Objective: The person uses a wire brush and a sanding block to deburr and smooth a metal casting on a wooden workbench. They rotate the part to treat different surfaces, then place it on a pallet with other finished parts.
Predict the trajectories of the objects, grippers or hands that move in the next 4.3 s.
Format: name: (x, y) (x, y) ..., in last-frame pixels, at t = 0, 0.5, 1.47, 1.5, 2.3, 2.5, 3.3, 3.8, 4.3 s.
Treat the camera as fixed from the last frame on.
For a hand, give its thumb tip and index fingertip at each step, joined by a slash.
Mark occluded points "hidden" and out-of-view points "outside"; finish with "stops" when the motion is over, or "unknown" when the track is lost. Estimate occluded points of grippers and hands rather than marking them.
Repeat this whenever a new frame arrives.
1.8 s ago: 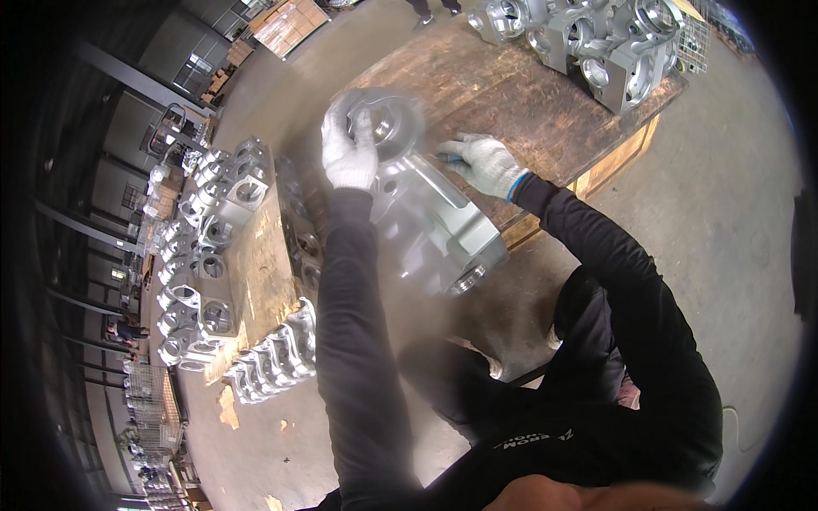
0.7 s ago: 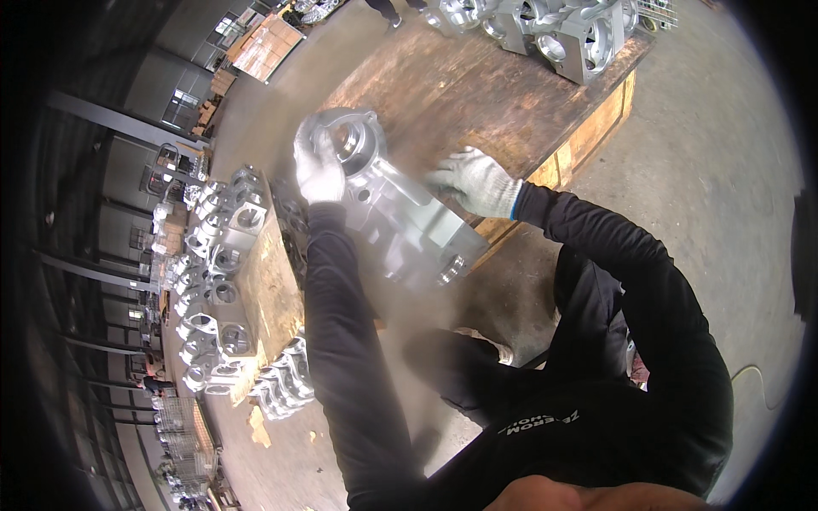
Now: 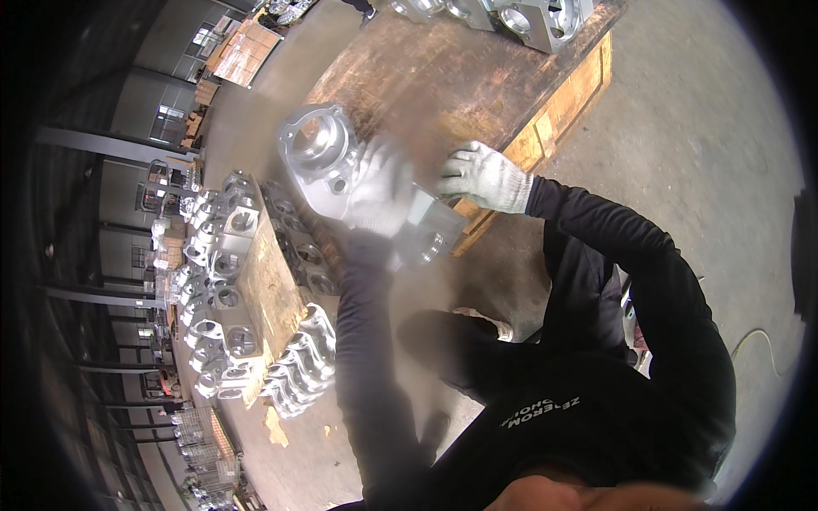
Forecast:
large silver metal casting: (364, 185) (365, 186) (385, 192) (385, 192) (386, 193) (383, 196) (382, 200) (367, 176) (396, 138)
blue-handled deburring tool: hidden hidden (459, 234) (460, 234) (457, 237) (464, 247) (491, 283) (508, 203) (503, 168)
left hand: (405, 169)/(403, 150) (412, 171)/(410, 176) (432, 227)/(429, 235) (433, 227)/(431, 236) (426, 223)/(424, 235) (427, 219)/(426, 230) (432, 217)/(425, 224) (413, 139)/(412, 156) (439, 86)/(434, 111)
right hand: (462, 198)/(434, 185) (475, 215)/(458, 208) (454, 240)/(453, 235) (454, 240)/(452, 235) (449, 247)/(455, 236) (454, 258)/(461, 248) (482, 294)/(480, 279) (487, 203)/(493, 212) (501, 175)/(505, 167)

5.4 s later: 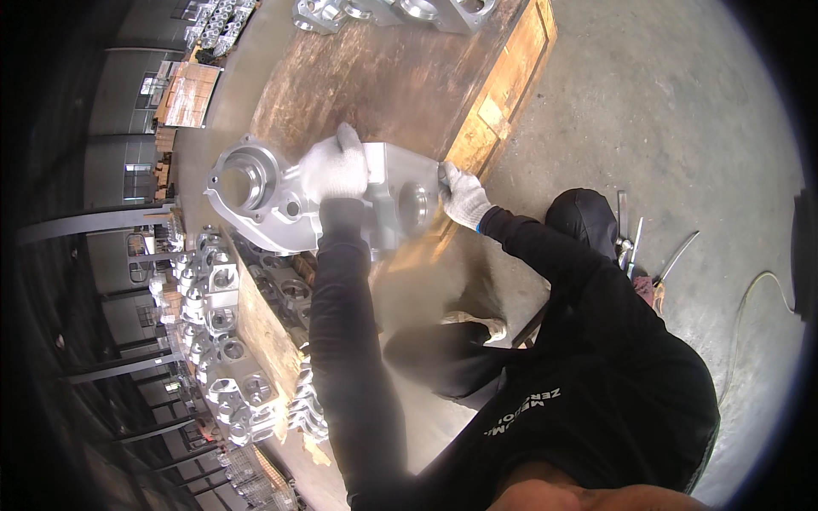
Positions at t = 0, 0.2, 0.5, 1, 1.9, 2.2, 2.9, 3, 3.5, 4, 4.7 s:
large silver metal casting: (320, 198) (320, 197) (322, 192) (323, 188) (329, 195) (328, 195) (326, 194) (323, 194) (327, 190) (331, 193) (329, 217)
blue-handled deburring tool: (445, 183) (447, 199) (448, 210) (461, 172) (469, 194) (477, 195) (466, 231) (477, 222) (474, 218) (457, 231) (623, 199)
left hand: (348, 121)/(349, 151) (352, 122)/(352, 152) (351, 120)/(349, 147) (349, 119)/(358, 144) (379, 154)/(375, 176) (383, 147)/(378, 172) (374, 148)/(370, 165) (368, 150)/(368, 163) (381, 147)/(374, 163) (374, 144)/(374, 160) (371, 228)/(346, 204)
right hand: (441, 185)/(439, 174) (441, 200)/(440, 191) (445, 215)/(448, 207) (456, 179)/(459, 168) (459, 190)/(463, 183) (466, 185)/(466, 178) (469, 231)/(471, 219) (478, 225)/(479, 212) (476, 211)/(483, 201) (462, 228)/(462, 216) (618, 199)/(624, 187)

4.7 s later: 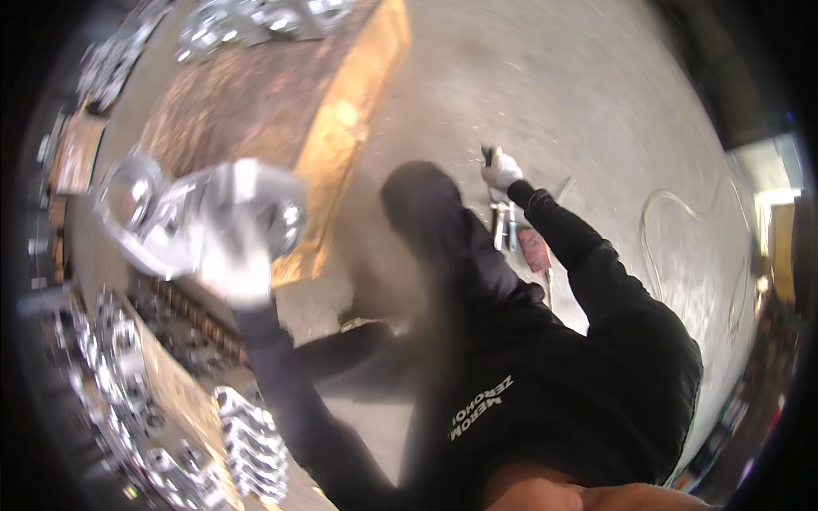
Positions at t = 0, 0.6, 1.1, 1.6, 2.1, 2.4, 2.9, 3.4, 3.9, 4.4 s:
blue-handled deburring tool: (487, 157) (521, 252) (521, 252) hidden hidden hidden hidden hidden hidden hidden
maroon abrasive pad: (533, 249) (530, 244) (553, 222) (415, 168) (307, 311) (314, 305) (284, 249) (274, 221) (287, 216) (287, 223)
left hand: (240, 202)/(216, 181) (348, 304)/(341, 297) (357, 294)/(352, 284) (378, 206)/(365, 183) (333, 272)/(319, 275) (345, 255)/(333, 262) (246, 231)/(231, 235) (238, 155)/(233, 155) stops
right hand: (482, 160)/(487, 150) (520, 250)/(521, 246) (547, 235)/(546, 235) (468, 135)/(444, 135) (353, 245)/(338, 225) (352, 264)/(333, 234) (347, 207)/(317, 210) (319, 224)/(293, 218) (320, 223)/(296, 218) (329, 218)/(303, 217)

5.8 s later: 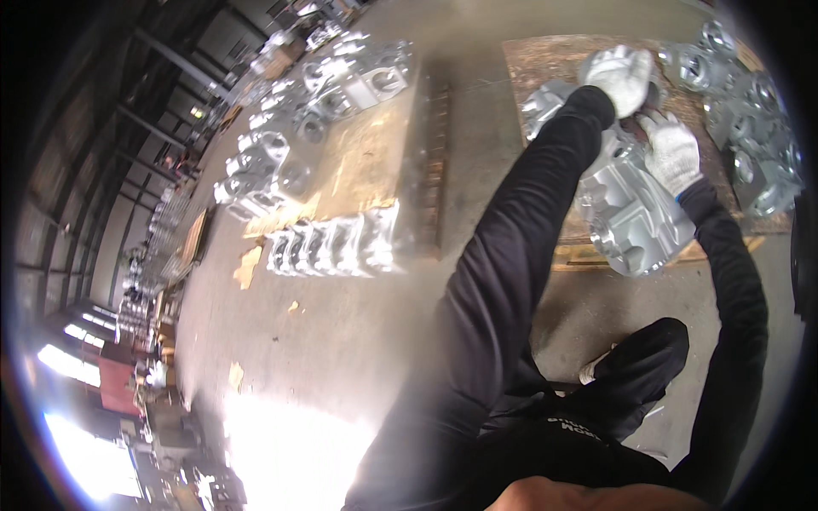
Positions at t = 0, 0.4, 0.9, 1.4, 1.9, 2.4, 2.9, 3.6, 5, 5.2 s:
large silver metal casting: (620, 185) (616, 183) (616, 181) (624, 177) (622, 180) (625, 198) (636, 147) (622, 145) (615, 140) (614, 144)
maroon abrasive pad: (635, 125) (642, 130) (644, 115) (657, 136) (702, 219) (652, 286) (548, 201) (546, 205) (574, 194) (558, 190)
left hand: (642, 59)/(634, 58) (642, 60)/(634, 58) (618, 50)/(621, 59) (627, 73)/(631, 69) (631, 72)/(607, 46) (669, 89)/(658, 80) (653, 89)/(654, 76) (533, 134)/(534, 127) (568, 203)/(569, 194) (554, 185)/(554, 176)
right hand: (643, 138)/(637, 119) (642, 117)/(633, 109) (635, 118)/(630, 112) (669, 158)/(658, 143) (706, 244)/(703, 219) (641, 293)/(643, 273) (551, 228)/(555, 197) (542, 209)/(541, 191) (665, 140)/(679, 135) (665, 102)/(673, 106)

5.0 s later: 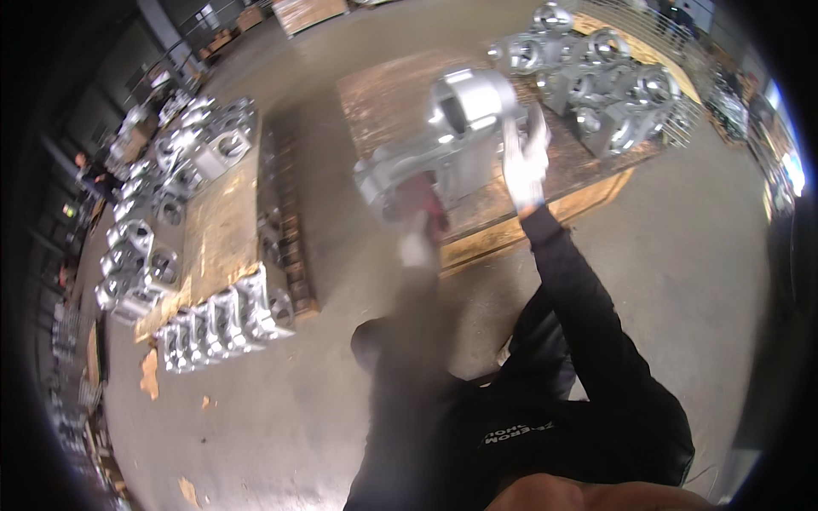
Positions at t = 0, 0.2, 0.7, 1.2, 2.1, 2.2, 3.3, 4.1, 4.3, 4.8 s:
large silver metal casting: (447, 141) (447, 145) (478, 157) (475, 154) (466, 155) (466, 155) (484, 155) (481, 154) (467, 154) (467, 154)
maroon abrasive pad: (422, 204) (405, 205) (418, 197) (393, 194) (471, 233) (476, 231) (499, 181) (501, 178) (519, 187) (517, 190)
left hand: (418, 214)/(417, 206) (399, 202)/(398, 194) (428, 217)/(426, 203) (392, 186)/(397, 179) (463, 240)/(460, 228) (469, 239)/(466, 228) (509, 125)/(500, 117) (509, 129)/(503, 119) (515, 187)/(504, 175) (513, 194)/(516, 187)
right hand: (496, 124)/(510, 115) (490, 90)/(501, 92) (504, 96)/(500, 111) (494, 97)/(498, 104) (482, 233)/(475, 225) (484, 232)/(482, 222) (498, 188)/(497, 177) (501, 195)/(501, 182) (524, 183)/(517, 174) (554, 186)/(560, 186)

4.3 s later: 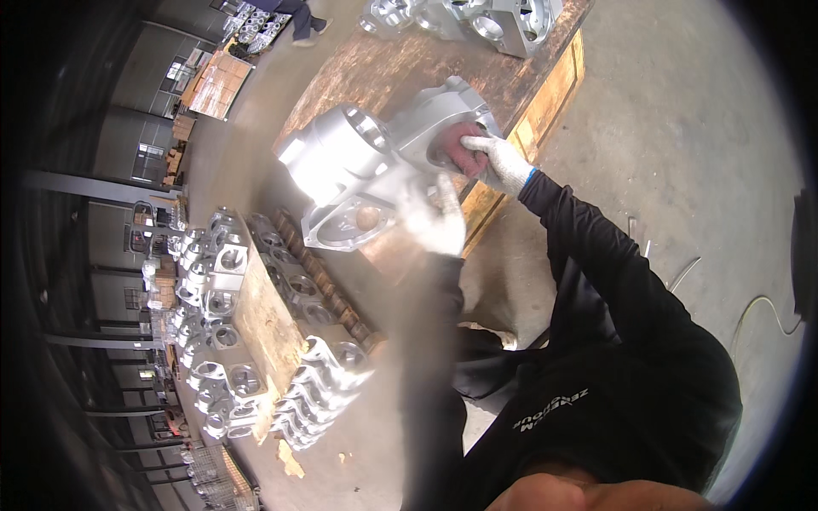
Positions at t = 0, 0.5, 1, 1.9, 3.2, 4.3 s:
large silver metal casting: (387, 160) (387, 160) (396, 165) (391, 165) (386, 167) (377, 174)
maroon abrasive pad: (464, 148) (463, 152) (480, 135) hidden (507, 106) (477, 185)
left hand: (440, 171)/(425, 164) (460, 160)/(462, 150) (470, 131)/(467, 127) (483, 142)/(482, 140) (311, 117)/(275, 141) (269, 147)/(263, 149)
right hand: (464, 143)/(456, 134) (488, 133)/(497, 125) (453, 97)/(445, 85) (453, 103)/(437, 88) (502, 113)/(494, 101) (498, 205)/(472, 192)

